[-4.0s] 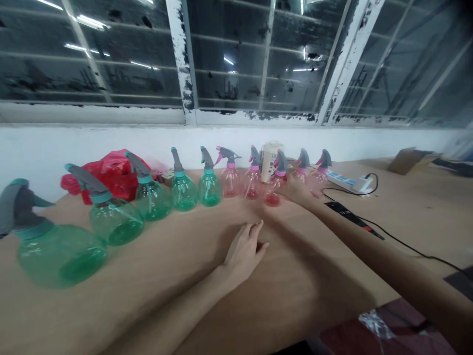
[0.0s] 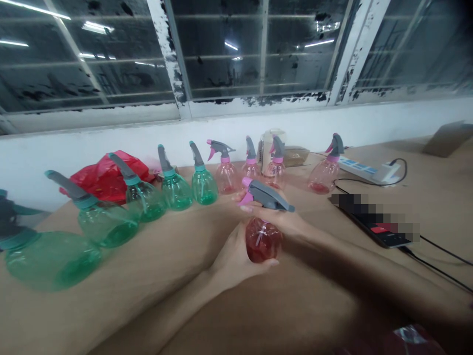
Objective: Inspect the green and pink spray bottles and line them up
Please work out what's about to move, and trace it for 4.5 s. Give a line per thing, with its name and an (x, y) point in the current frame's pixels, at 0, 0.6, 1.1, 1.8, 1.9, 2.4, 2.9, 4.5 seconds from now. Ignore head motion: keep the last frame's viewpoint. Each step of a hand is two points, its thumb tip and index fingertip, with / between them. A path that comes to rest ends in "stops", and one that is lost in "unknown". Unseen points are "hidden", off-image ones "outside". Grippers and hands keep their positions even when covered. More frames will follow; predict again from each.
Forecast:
right hand: (245, 208)/(240, 197) (252, 211)/(247, 191) (244, 211)/(245, 208) (244, 211)/(240, 189) (245, 213)/(242, 192) (245, 213)/(241, 194) (244, 212)/(249, 211) unknown

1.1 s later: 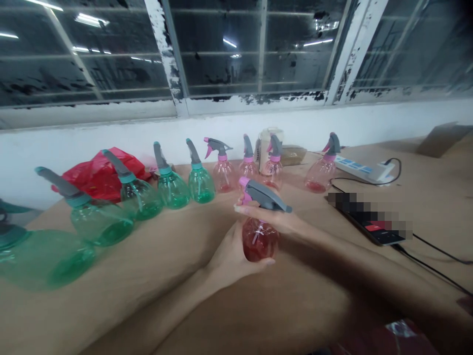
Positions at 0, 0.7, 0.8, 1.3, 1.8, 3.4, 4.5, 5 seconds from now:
pink spray bottle with grey trigger: (259, 230) (259, 230) (259, 229) (260, 229) (261, 230) (263, 232) (313, 189) (298, 172)
left hand: (271, 261)/(261, 216) (270, 262)/(260, 218) (271, 261)/(258, 214) (271, 260)/(261, 217) (272, 262)/(263, 217) (275, 267)/(265, 218) (276, 276)/(265, 233) (276, 274)/(266, 235)
right hand: (240, 209)/(242, 207) (241, 209)/(237, 187) (242, 211)/(239, 190) (241, 211)/(238, 192) (241, 210)/(246, 209) unknown

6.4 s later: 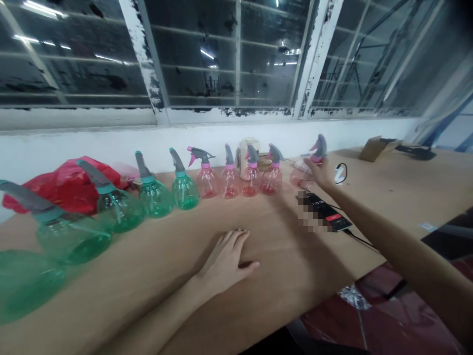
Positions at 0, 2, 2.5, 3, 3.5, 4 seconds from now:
pink spray bottle with grey trigger: (307, 169) (237, 223) stops
left hand: (258, 264)/(250, 235) (252, 255)/(243, 218) stops
right hand: (307, 158)/(311, 160) (226, 210)/(231, 212) (229, 209)/(229, 207) (229, 208)/(227, 203) (228, 209)/(229, 206) (229, 207)/(229, 206)

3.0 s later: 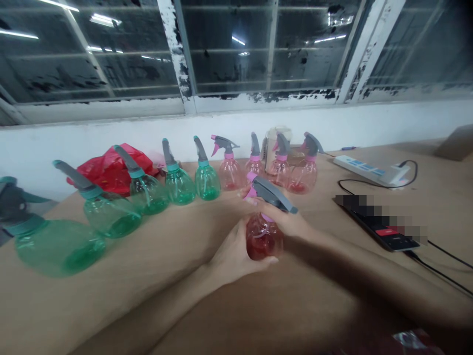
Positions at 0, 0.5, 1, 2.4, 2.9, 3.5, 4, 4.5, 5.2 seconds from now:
right hand: (251, 204)/(249, 197) (250, 205)/(250, 201) (251, 202)/(251, 200) (248, 204)/(254, 208) (252, 203)/(251, 200) (252, 201)/(254, 200) (252, 202)/(257, 208) unknown

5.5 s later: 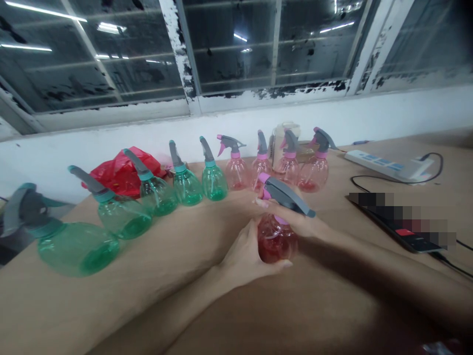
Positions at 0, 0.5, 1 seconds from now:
pink spray bottle with grey trigger: (276, 231) (279, 229) (295, 234)
left hand: (289, 268)/(274, 215) (290, 266)/(278, 216) (297, 278)/(278, 215)
right hand: (261, 206)/(262, 204) (264, 203)/(262, 199) (296, 247)/(287, 226)

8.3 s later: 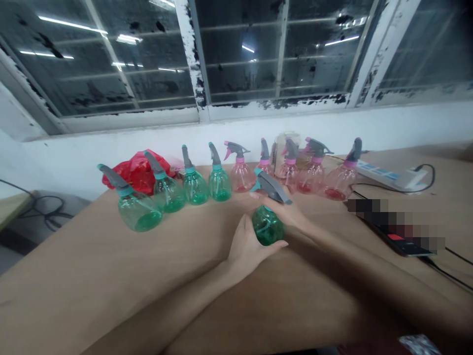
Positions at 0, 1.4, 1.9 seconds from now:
right hand: (254, 196)/(253, 191) (264, 200)/(264, 201) (259, 195)/(260, 194)

